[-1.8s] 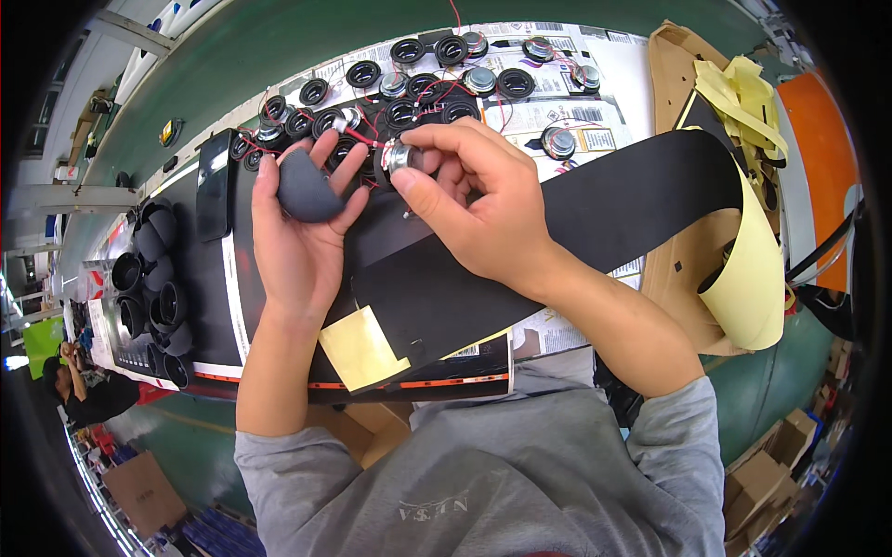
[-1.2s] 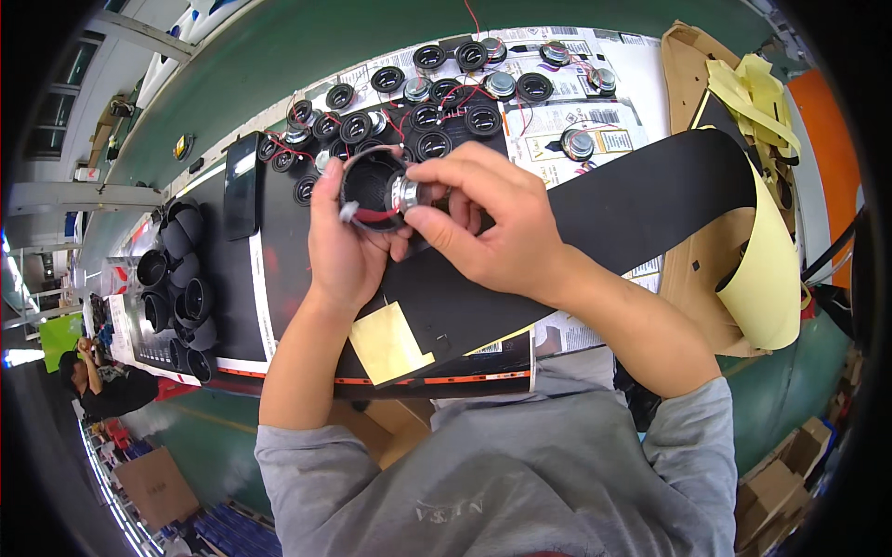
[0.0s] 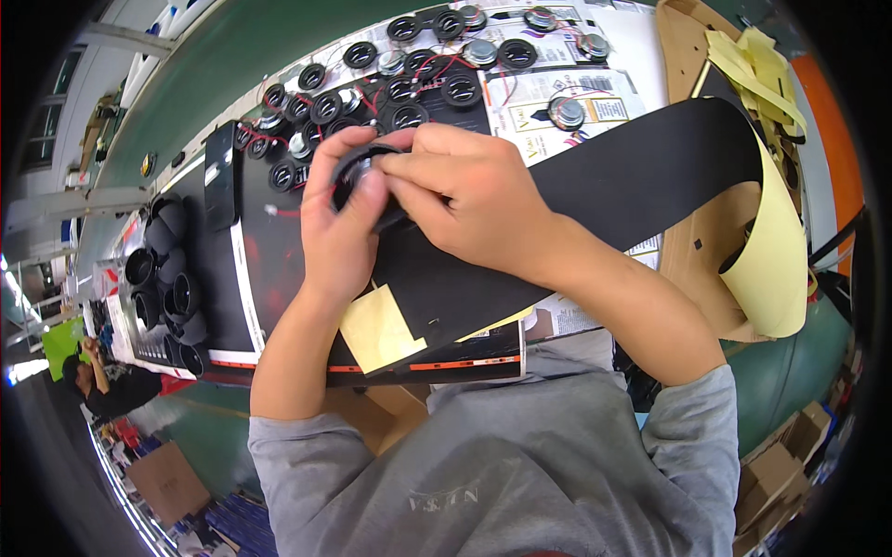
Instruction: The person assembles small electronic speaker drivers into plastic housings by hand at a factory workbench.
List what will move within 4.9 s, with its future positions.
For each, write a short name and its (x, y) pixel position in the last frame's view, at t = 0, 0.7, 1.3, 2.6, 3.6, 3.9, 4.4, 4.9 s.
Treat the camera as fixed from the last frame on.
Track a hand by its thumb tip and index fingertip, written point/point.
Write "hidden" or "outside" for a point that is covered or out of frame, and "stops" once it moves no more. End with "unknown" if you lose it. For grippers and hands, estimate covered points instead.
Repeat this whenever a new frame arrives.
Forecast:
black plastic housing: (365, 181) (440, 219) (458, 211) (389, 229) (425, 201) (423, 204) (430, 203) (426, 213)
wired speaker driver: (365, 171) (445, 204) (462, 203) (420, 194) hidden hidden hidden hidden
left hand: (377, 169)/(368, 122) (462, 201)/(471, 166) (477, 201)/(486, 168) (392, 172)/(417, 134) (429, 217)/(447, 185) (430, 208)/(441, 175) (432, 207)/(443, 186) (435, 212)/(446, 194)
right hand: (399, 183)/(389, 176) (469, 111)/(450, 105) (469, 326)/(449, 315) (427, 179)/(416, 170) (456, 131)/(419, 153) (451, 137)/(417, 151) (442, 152)/(431, 157) (434, 171)/(429, 167)

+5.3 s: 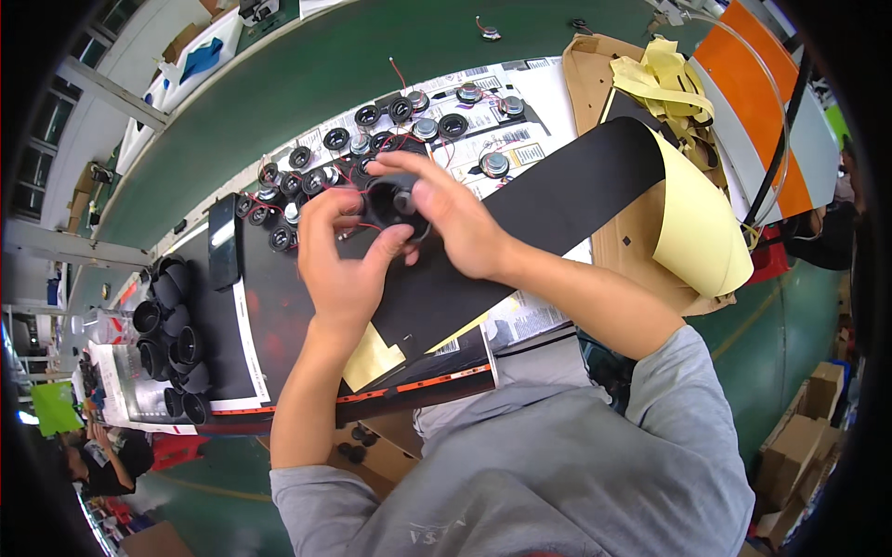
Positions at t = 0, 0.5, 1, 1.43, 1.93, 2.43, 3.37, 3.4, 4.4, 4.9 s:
black plastic housing: (397, 207) (272, 136) (202, 180) stops
wired speaker driver: (401, 203) (284, 122) hidden hidden hidden hidden hidden hidden hidden hidden
wired speaker driver: (491, 32) (491, 32) (491, 32) (489, 0) (546, 14) (573, 42) (376, 206) (370, 209) (376, 244) (371, 206)
black plastic housing: hidden hidden hidden hidden hidden hidden hidden hidden (140, 325) (495, 336)
wired speaker driver: (578, 25) (578, 25) (578, 25) (578, 25) (552, 51) (524, 81) (509, 88) stops
left hand: (393, 223)/(374, 197) (284, 111)/(281, 110) (324, 72)/(288, 64) (466, 38)/(456, 30) (504, 38)/(510, 28) (503, 92)/(509, 72) (363, 210)/(369, 199) (358, 209)/(364, 197) (135, 314)/(126, 319) (485, 333)/(509, 300)
right hand: (418, 181)/(381, 168) (375, 271)/(374, 255) (374, 272)/(386, 274) (369, 282)/(378, 282) (380, 294)/(384, 289) (371, 262)/(380, 268) (410, 215)/(403, 177) (409, 215)/(399, 175) (411, 231)/(411, 213) (402, 211)/(404, 193)

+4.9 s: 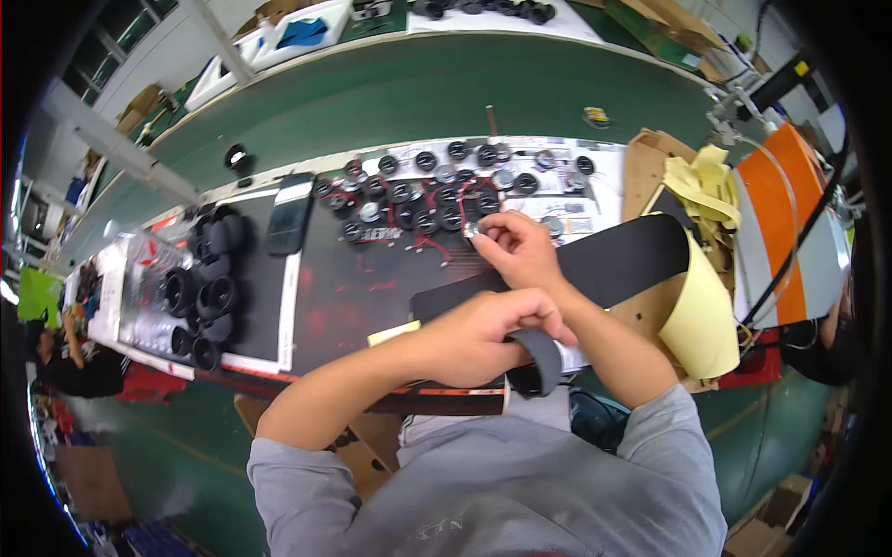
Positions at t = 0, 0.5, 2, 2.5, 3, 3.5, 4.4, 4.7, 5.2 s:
wired speaker driver: (474, 231) (512, 221) (460, 223) (475, 234) (489, 243) (482, 228) hidden hidden hidden
black plastic housing: (534, 362) (514, 184) (442, 212) (431, 255) (432, 246) (440, 230) (477, 208) (510, 219) (547, 230)
left hand: (525, 358)/(554, 337) (442, 218)/(477, 210) (465, 210)/(471, 191) (506, 241)/(514, 226) (497, 239)/(505, 220) (472, 227)/(494, 211) (480, 244)/(484, 224) (473, 246)/(482, 230) (486, 249)/(500, 235)
right hand: (478, 241)/(483, 228) (513, 231)/(521, 211) (497, 258)/(485, 242) (474, 359)/(446, 348) (463, 353)/(449, 339) (482, 247)/(489, 235) (481, 231)/(483, 209) (486, 227)/(483, 214) (492, 222)/(493, 221)

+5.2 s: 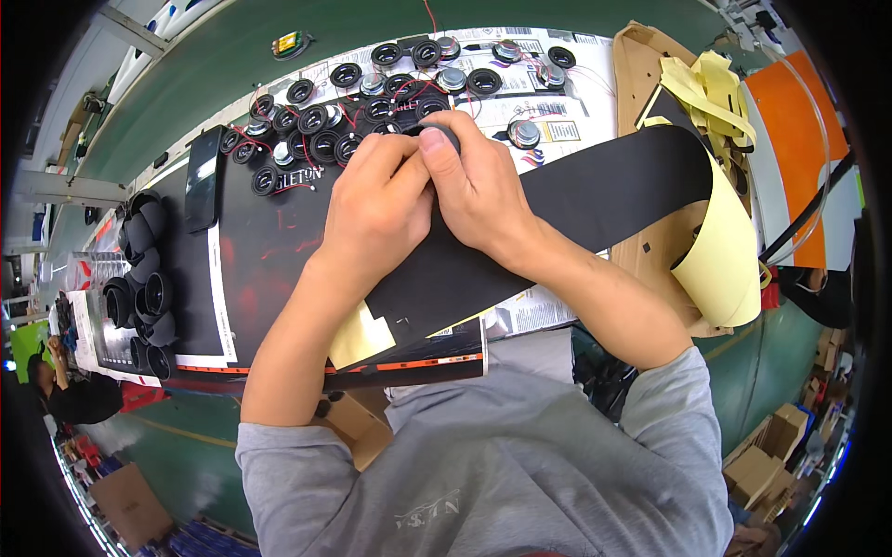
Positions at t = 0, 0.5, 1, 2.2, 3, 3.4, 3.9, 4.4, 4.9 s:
wired speaker driver: hidden hidden (430, 144) (413, 168) hidden hidden hidden hidden hidden
black plastic housing: (438, 142) (423, 123) (427, 155) (412, 172) (328, 45) (275, 51) stops
wired speaker driver: (523, 134) (523, 134) (523, 134) (523, 134) (523, 134) (523, 134) (447, 102) (381, 214) (390, 214)
left hand: (422, 174)/(438, 152) (428, 163)/(437, 146) (388, 162)/(390, 144) (415, 165)/(408, 120) (349, 24)/(342, 13) (480, 90)/(479, 57) (434, 126)/(446, 51) (364, 218)/(367, 202) (106, 322)/(94, 326)
right hand: (421, 137)/(428, 135) (431, 123)/(428, 128) (463, 106)/(407, 121) (391, 180)/(385, 152) (384, 196)/(393, 194) (384, 195)/(387, 191) (384, 191)/(390, 183) (388, 234)/(380, 206) (392, 229)/(389, 200)

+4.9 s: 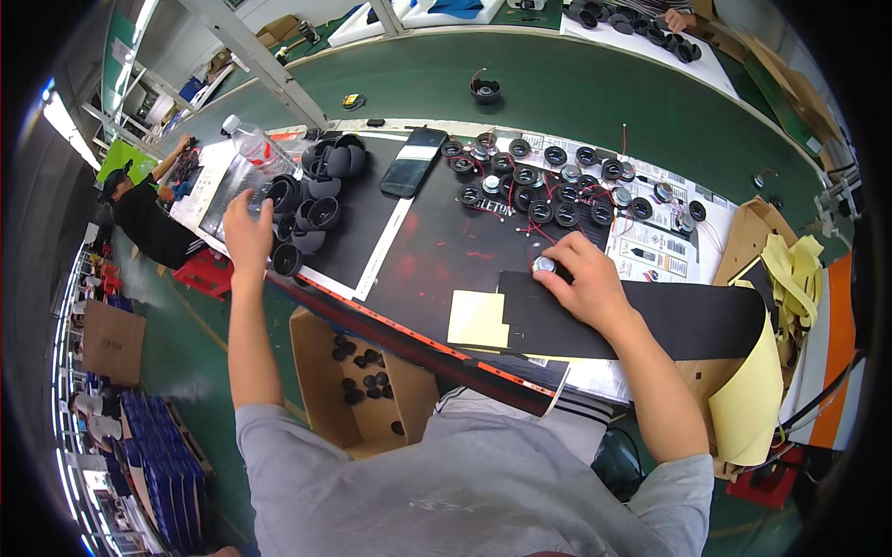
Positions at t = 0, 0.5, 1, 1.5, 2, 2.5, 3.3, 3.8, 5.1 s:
wired speaker driver: (545, 266) (572, 239) (610, 221) (553, 252) (548, 251) (553, 250) (549, 226) (562, 243) (567, 233)
black plastic housing: (259, 205) (363, 215) (545, 229) (549, 241) (550, 255) (551, 257) (548, 229) (564, 246) (570, 237)
left hand: (262, 197)/(248, 191) (356, 205)/(368, 188) (521, 201)/(549, 195) (523, 198)/(568, 214) (531, 203)/(571, 242) (536, 206)/(567, 241) (549, 206)/(565, 213) (579, 245)/(581, 229) (581, 240)/(582, 220)
right hand: (541, 277)/(549, 257) (569, 249)/(576, 239) (613, 226)/(618, 207) (550, 271)/(567, 246) (545, 265)/(562, 258) (546, 264)/(572, 259) (561, 336)/(562, 324) (536, 344)/(518, 327) (534, 326)/(538, 316)

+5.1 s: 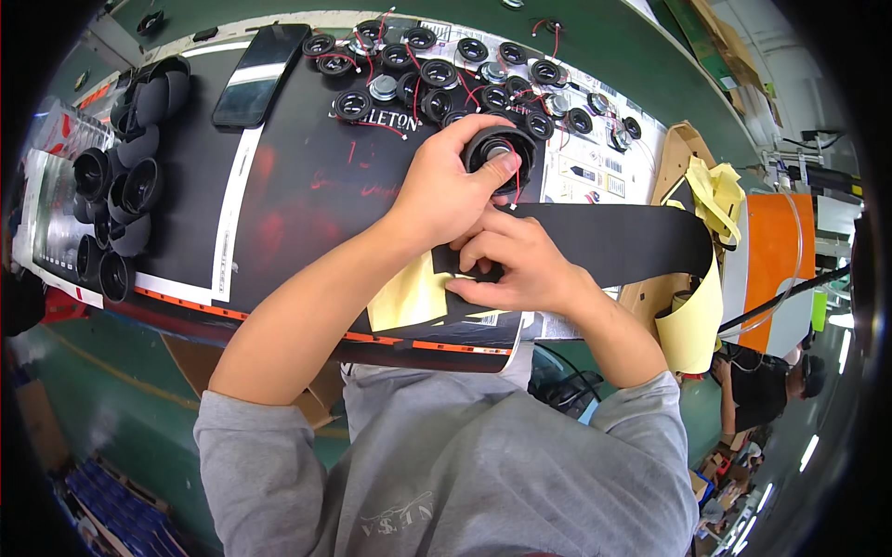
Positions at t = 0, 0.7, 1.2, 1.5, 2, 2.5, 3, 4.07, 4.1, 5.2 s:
wired speaker driver: (498, 155) (501, 169) (488, 169) (483, 162) (483, 169) (502, 163) (507, 158) hidden hidden hidden
black plastic housing: (499, 159) (476, 181) (454, 182) (437, 179) (421, 173) (441, 184) (452, 170) (428, 175) (431, 166) (330, 8)
left hand: (517, 163)/(513, 136) (492, 187)/(505, 141) (496, 167)/(496, 138) (491, 155)/(490, 128) (456, 136)/(468, 139) (455, 143)/(468, 146) (494, 176)/(477, 127) (464, 191)/(486, 169) (464, 191)/(484, 168) (232, 2)/outside
right hand: (464, 278)/(470, 267) (507, 178)/(521, 165) (506, 183)/(498, 142) (499, 182)/(493, 131) (479, 172)/(469, 144) (492, 169)/(482, 146) (511, 155)/(506, 131) (486, 190)/(494, 144) (483, 187)/(491, 142) (481, 203)/(481, 195)

